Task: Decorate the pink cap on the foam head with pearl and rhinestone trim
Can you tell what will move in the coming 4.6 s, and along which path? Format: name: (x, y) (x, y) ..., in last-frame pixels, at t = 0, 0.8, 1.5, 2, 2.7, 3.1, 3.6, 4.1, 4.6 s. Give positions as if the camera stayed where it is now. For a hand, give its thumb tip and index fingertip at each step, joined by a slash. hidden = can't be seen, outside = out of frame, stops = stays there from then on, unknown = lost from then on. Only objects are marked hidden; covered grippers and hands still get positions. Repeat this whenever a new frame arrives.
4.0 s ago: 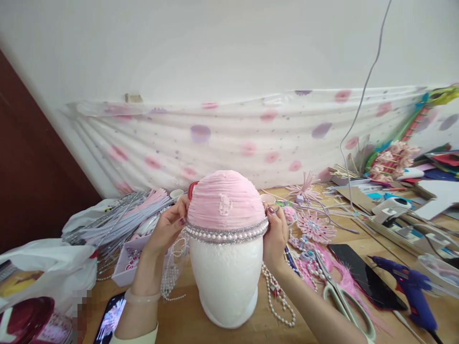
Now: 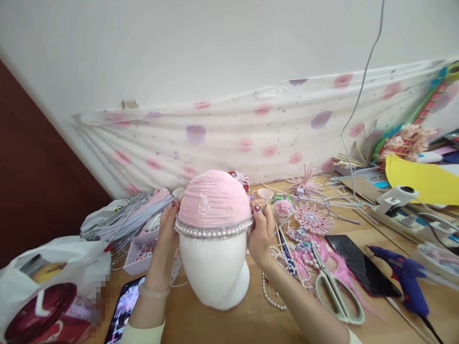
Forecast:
silver sparkly trim strip: (213, 236) (220, 235) (226, 237) (221, 238) (217, 234) (216, 237) (218, 239) (217, 234) (215, 233)
left hand: (180, 199)/(187, 200) (220, 212)/(225, 176) (233, 222)/(239, 188) (241, 222)/(232, 188) (231, 216)/(231, 188) (230, 222)/(228, 191) (229, 217)/(232, 190) (233, 176)/(232, 169) (227, 190)/(224, 174)
right hand: (256, 206)/(251, 215) (251, 220)/(244, 221) (258, 215)/(245, 228) (257, 217)/(246, 230) (259, 216)/(247, 229) (257, 218)/(246, 230) stops

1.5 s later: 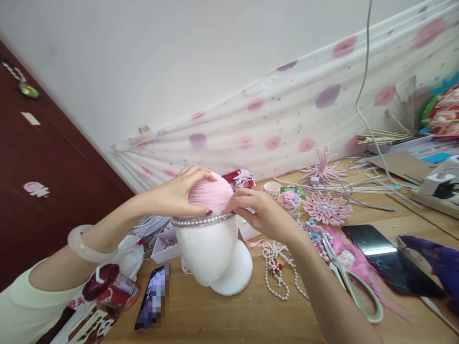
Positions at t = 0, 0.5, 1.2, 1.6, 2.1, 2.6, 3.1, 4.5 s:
left hand: (209, 211)/(218, 183) (216, 211)/(215, 185) (210, 207)/(215, 184) (209, 213)/(214, 187) (206, 208)/(215, 186) (199, 173)/(210, 168) (197, 185)/(207, 173) (175, 221)/(179, 223)
right hand: (234, 205)/(222, 217) (236, 208)/(225, 219) (238, 206)/(225, 218) (236, 208)/(224, 219) (235, 208)/(225, 221) (235, 208)/(224, 220) (235, 208)/(225, 219) (246, 203)/(242, 202)

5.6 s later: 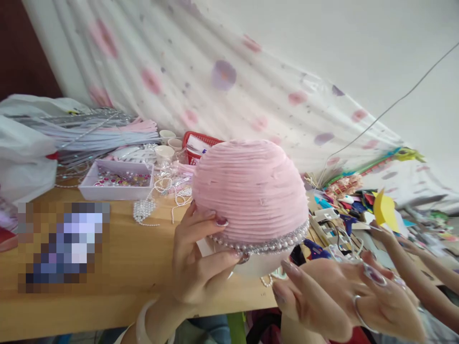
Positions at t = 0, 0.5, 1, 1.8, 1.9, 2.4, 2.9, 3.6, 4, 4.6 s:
silver sparkly trim strip: (265, 251) (270, 253) (265, 252) (254, 246) (251, 245) (241, 233) (235, 225) (220, 222) (213, 223) (207, 224)
left hand: (225, 242)/(235, 257) (226, 246)/(235, 261) (227, 246)/(234, 257) (219, 237)/(221, 244) (217, 236)/(219, 243) (205, 221)/(204, 226) (201, 213)/(193, 216) (194, 209)/(179, 206) (193, 209)/(175, 206) (187, 205)/(175, 204)

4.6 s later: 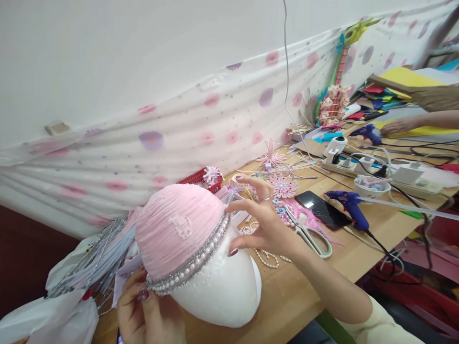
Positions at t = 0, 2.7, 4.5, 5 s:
white foam head with pink cap: (197, 255) (195, 251) (191, 229) (191, 227)
silver sparkly trim strip: (196, 272) (186, 257) stops
blue hot glue gun: (349, 204) (349, 204) hidden (244, 268)
left hand: (149, 282)/(144, 287) (212, 305)/(170, 275) (173, 295)/(98, 259) (204, 272)/(127, 256)
right hand: (221, 252)/(224, 213) (237, 279)/(235, 237) unknown

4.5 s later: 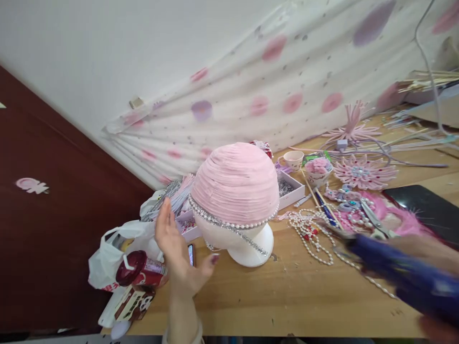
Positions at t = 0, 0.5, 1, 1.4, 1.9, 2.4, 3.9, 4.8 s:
silver sparkly trim strip: (228, 227) (228, 227) (224, 226) (218, 235) (216, 234) (218, 234) (221, 237) (223, 235)
blue hot glue gun: hidden (290, 254) (303, 255) (245, 274) (235, 278) (251, 282) (297, 292) hidden
left hand: (217, 251)/(164, 206) (245, 242)/(183, 209) (233, 236)/(241, 237) (219, 247)/(223, 246) (221, 247)/(216, 245) (227, 244)/(219, 243) (233, 243)/(226, 245) (236, 240)/(230, 243)

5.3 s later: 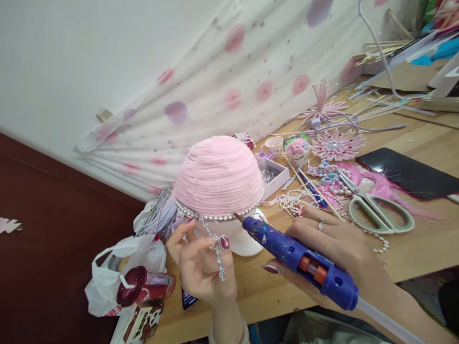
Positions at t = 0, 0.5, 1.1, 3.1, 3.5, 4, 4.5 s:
silver sparkly trim strip: (210, 232) (212, 232) (214, 228) (207, 226) (207, 226) (207, 225) (205, 222)
blue hot glue gun: (299, 260) (310, 255) (315, 239) (385, 164) stops
right hand: (272, 250)/(291, 256) (278, 244)/(300, 250) (281, 242)/(301, 241) (226, 254)/(241, 259) (232, 247)/(244, 258) (224, 261)/(238, 266) (247, 231)/(245, 249)

